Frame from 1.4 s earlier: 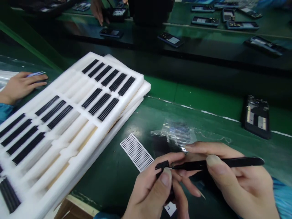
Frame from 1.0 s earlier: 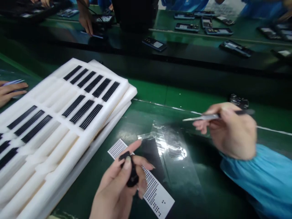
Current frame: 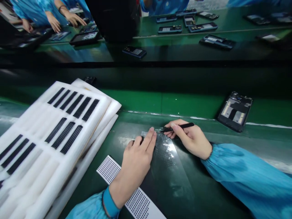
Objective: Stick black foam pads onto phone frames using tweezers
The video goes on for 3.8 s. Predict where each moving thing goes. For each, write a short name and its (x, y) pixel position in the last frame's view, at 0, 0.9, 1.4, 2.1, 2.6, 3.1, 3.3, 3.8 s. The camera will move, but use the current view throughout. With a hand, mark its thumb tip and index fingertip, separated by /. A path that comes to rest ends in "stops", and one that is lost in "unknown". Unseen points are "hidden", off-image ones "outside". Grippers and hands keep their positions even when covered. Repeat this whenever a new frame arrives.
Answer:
black tweezers: (177, 127) (216, 185) hidden (167, 143) (137, 183) (167, 207) (167, 201) (167, 204)
small black plastic phone part: hidden (156, 178) (162, 218) outside hidden hidden hidden hidden
white sheet of black foam dots: (131, 193) (131, 193) (131, 193) (131, 193) (131, 193) (129, 200) stops
left hand: (141, 149)/(154, 135) (168, 187)/(179, 190) unknown
right hand: (172, 124)/(167, 127) (206, 178)/(184, 176) unknown

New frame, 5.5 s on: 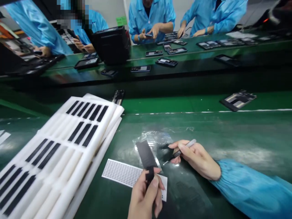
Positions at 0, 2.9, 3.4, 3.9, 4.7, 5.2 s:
black tweezers: (180, 151) (210, 132) (217, 135) (217, 125) (218, 126) (214, 125)
black phone frame: hidden (197, 170) (197, 170) (198, 172) (202, 168) (205, 169)
left hand: (157, 177)/(160, 171) (168, 163)/(174, 172) unknown
right hand: (180, 145)/(170, 148) (207, 128)/(196, 132) (208, 137)/(199, 137) (217, 119)/(206, 125) (221, 120)/(206, 127) (213, 116)/(205, 119)

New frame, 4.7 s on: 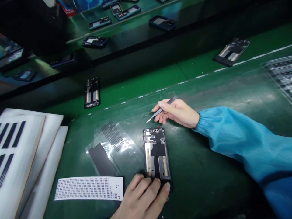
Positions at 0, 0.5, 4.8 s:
black tweezers: (161, 109) (164, 108) (91, 151)
black phone frame: (156, 157) (132, 80) (132, 80)
left hand: (158, 198)/(169, 187) (163, 183)/(148, 149) unknown
right hand: (159, 103)/(154, 112) (161, 97)/(154, 103) (71, 145)/(97, 150)

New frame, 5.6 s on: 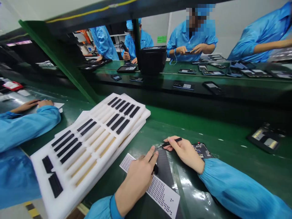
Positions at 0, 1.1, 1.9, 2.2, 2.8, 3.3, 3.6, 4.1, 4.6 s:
black tweezers: (169, 144) (180, 159) (203, 139) (201, 136) (216, 145) (217, 146) (218, 149) (212, 130) (200, 136)
small black plastic phone part: (155, 168) (153, 174) (163, 157) (177, 154) (180, 152) (181, 153) (180, 152) (171, 144) hidden
left hand: (147, 171)/(158, 153) (146, 155)/(159, 160) (161, 159)/(165, 150) (169, 153)/(177, 142) (184, 150)/(190, 156) (187, 151)/(194, 158) (186, 147)/(192, 156) (174, 145)/(177, 143) (165, 152)/(177, 142)
right hand: (168, 138)/(164, 142) (177, 155)/(168, 155) (199, 133)/(195, 140) (197, 131)/(192, 137) (215, 139)/(203, 143) (215, 142)/(203, 146) (214, 145)/(203, 146) (211, 129)/(203, 134) (197, 131)/(192, 138)

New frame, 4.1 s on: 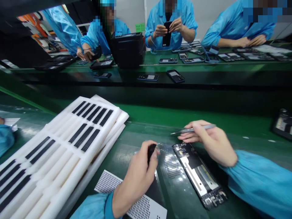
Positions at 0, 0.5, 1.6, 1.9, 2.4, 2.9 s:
black tweezers: (193, 130) (182, 136) (200, 156) (197, 156) (181, 181) (167, 202)
small black plastic phone part: (151, 152) hidden (163, 164) (164, 165) (145, 163) hidden
left hand: (155, 154)/(159, 148) (148, 160)/(161, 144) (168, 166)/(172, 156) (168, 164)/(173, 157) (151, 168)/(153, 157) outside/(148, 214)
right hand: (191, 129)/(185, 135) (179, 132)/(175, 138) (194, 150)/(186, 158) (192, 151)/(183, 159) unknown

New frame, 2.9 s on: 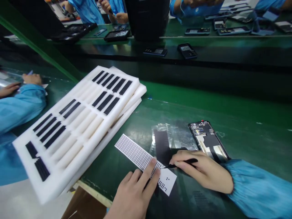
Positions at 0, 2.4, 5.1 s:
black tweezers: (180, 164) (234, 106) hidden
white sheet of black foam dots: (144, 163) (142, 153) (142, 153)
black phone frame: (209, 144) (209, 144) (252, 106)
left hand: (141, 189)/(157, 171) (201, 170)/(214, 162) unknown
right hand: (178, 164)/(170, 165) (242, 102)/(221, 107) (226, 114)/(230, 110)

